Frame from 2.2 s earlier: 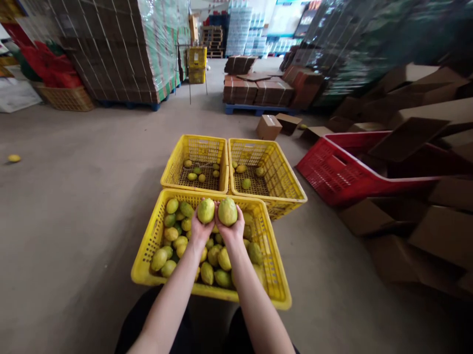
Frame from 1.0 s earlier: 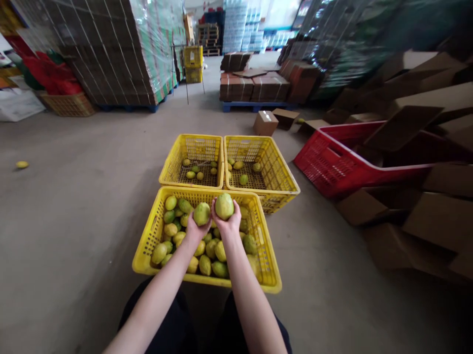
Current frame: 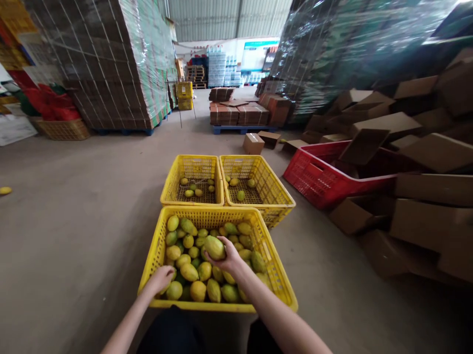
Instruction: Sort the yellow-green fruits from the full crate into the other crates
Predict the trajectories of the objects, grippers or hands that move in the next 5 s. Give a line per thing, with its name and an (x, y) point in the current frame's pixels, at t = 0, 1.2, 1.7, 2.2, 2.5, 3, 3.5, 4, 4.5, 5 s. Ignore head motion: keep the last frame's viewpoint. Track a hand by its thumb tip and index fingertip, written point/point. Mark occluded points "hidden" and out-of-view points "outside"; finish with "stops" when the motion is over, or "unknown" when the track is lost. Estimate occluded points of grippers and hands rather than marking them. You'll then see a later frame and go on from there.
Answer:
large pale green lemon: (214, 248) hidden hidden (235, 193) stops
large bumpy green lemon: hidden (183, 221) (191, 217) (269, 227) (265, 228) (281, 231) (248, 236) (229, 236) stops
blemished yellow-green lemon: hidden hidden hidden hidden hidden hidden (204, 216) (196, 233) (198, 234) (200, 236)
right hand: (217, 237)/(216, 239) (183, 229)/(187, 221) (192, 216)/(198, 212) (277, 214)/(266, 215) (271, 214)/(264, 216) (286, 217)/(279, 219) (249, 220)/(246, 222) (231, 221)/(228, 223) (226, 223)/(223, 224) (234, 225)/(231, 226)

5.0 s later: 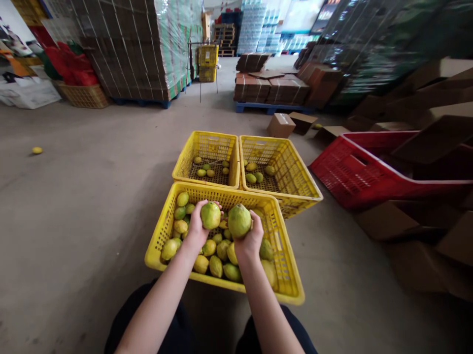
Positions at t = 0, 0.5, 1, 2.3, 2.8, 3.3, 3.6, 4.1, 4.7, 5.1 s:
left hand: (207, 199)/(213, 202) (200, 197)/(203, 201) (203, 206)/(211, 202) (207, 201)/(216, 201) (214, 199)/(215, 204) (212, 201)/(213, 206) (211, 202)/(212, 204) (202, 210)/(210, 204) (203, 203)/(207, 203) (203, 203)/(209, 204)
right hand: (249, 210)/(246, 210) (244, 203)/(240, 205) (250, 212)/(243, 210) (252, 212)/(240, 211) (249, 206)/(238, 205) (247, 207)/(237, 206) (247, 207)/(235, 205) (244, 214)/(237, 208) stops

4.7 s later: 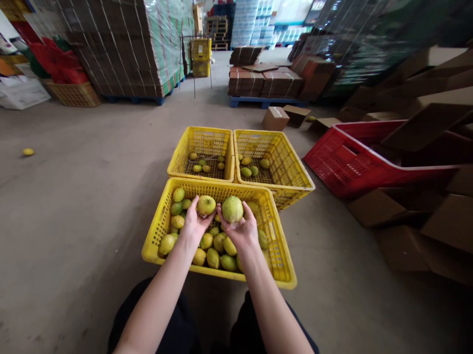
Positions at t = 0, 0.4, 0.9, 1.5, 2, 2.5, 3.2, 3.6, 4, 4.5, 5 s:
large bumpy green lemon: (232, 209) (234, 211) (235, 212) (234, 214) (233, 213) (238, 209) (233, 205) (238, 205) (241, 200) (240, 207) (237, 205)
blemished yellow-green lemon: (206, 206) (206, 205) (206, 207) (208, 207) (210, 205) (208, 209) (205, 202) (207, 198) (205, 195) (205, 196) (207, 201)
left hand: (198, 197)/(202, 196) (198, 196)/(204, 197) (198, 198)/(204, 198) (200, 197)/(204, 198) (203, 195)/(208, 195) (206, 192)/(212, 192) (199, 191)/(205, 186) (201, 191)/(211, 184) (198, 189)/(209, 179) (195, 185)/(200, 179) (202, 188)/(204, 186)
right hand: (240, 203)/(233, 198) (242, 204)/(231, 201) (241, 206)/(233, 202) (241, 206)/(233, 203) (239, 203)/(231, 201) (242, 199)/(227, 195) (240, 198)/(234, 193) (242, 195)/(236, 192) (250, 195)/(241, 188) (247, 197)/(239, 193) (245, 196)/(241, 190)

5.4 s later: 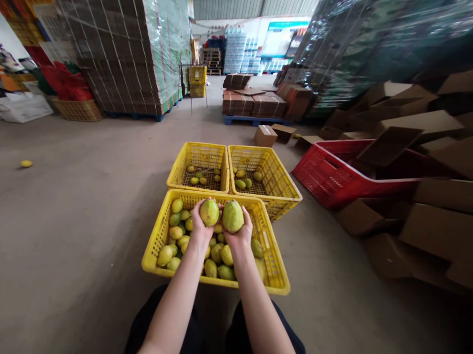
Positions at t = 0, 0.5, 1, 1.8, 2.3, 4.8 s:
blemished yellow-green lemon: (209, 212) (210, 210) (211, 213) (212, 211) (212, 210) (213, 181)
right hand: (239, 205)/(233, 202) (239, 206)/(235, 202) (238, 205)/(237, 202) (238, 205)/(237, 202) (238, 206)/(236, 203) (261, 239)/(260, 238)

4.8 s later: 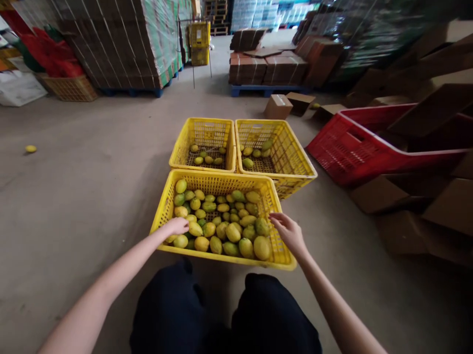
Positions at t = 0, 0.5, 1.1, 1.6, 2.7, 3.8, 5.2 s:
large wrinkled yellow-green lemon: (209, 206) (213, 199) (209, 197) (121, 232) (203, 182) (216, 202) (247, 195)
bright yellow lemon: hidden hidden hidden hidden (257, 167) (238, 192) (204, 194)
right hand: (269, 218)/(268, 217) (267, 240)/(269, 228) (266, 240)/(264, 232) (225, 209)/(220, 207) (271, 153)/(258, 151) (251, 178)/(239, 181) (261, 180)/(245, 179)

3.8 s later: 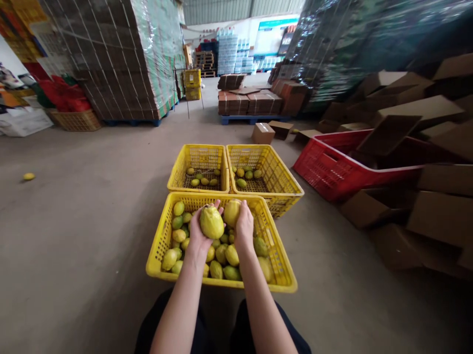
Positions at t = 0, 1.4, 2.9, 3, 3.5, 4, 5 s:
large wrinkled yellow-green lemon: (211, 222) (238, 214) (231, 213) (234, 215) (235, 215) (231, 214) (230, 217)
bright yellow lemon: (231, 212) (201, 215) stops
left hand: (206, 207)/(210, 204) (194, 202)/(202, 203) (195, 204)/(205, 202) (196, 205)/(207, 203) (197, 206)/(207, 205) (196, 206)/(204, 199) (199, 203)/(199, 199)
right hand: (241, 199)/(232, 202) (250, 201)/(237, 200) (239, 207)/(231, 205) (240, 208)/(232, 207) (242, 208)/(233, 210) (236, 199)/(234, 202) (233, 204)/(232, 205)

